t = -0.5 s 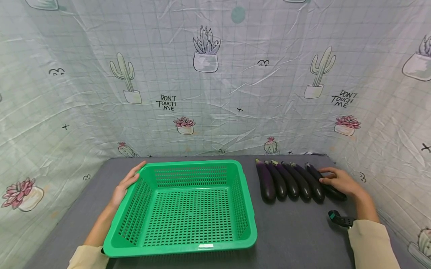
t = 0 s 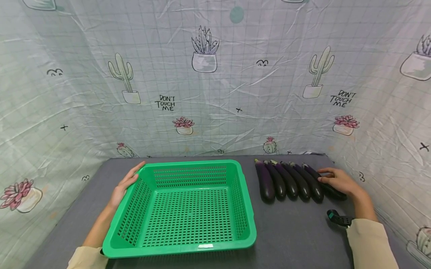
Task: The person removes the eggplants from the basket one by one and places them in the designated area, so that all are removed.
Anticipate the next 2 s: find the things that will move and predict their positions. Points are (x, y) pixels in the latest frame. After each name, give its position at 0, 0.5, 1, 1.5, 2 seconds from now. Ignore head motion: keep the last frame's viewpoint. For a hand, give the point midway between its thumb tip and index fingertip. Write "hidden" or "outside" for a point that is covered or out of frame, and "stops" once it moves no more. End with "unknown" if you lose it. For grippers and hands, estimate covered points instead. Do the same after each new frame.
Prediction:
right hand: (319, 176) (320, 175) (320, 167) (317, 163) (310, 159)

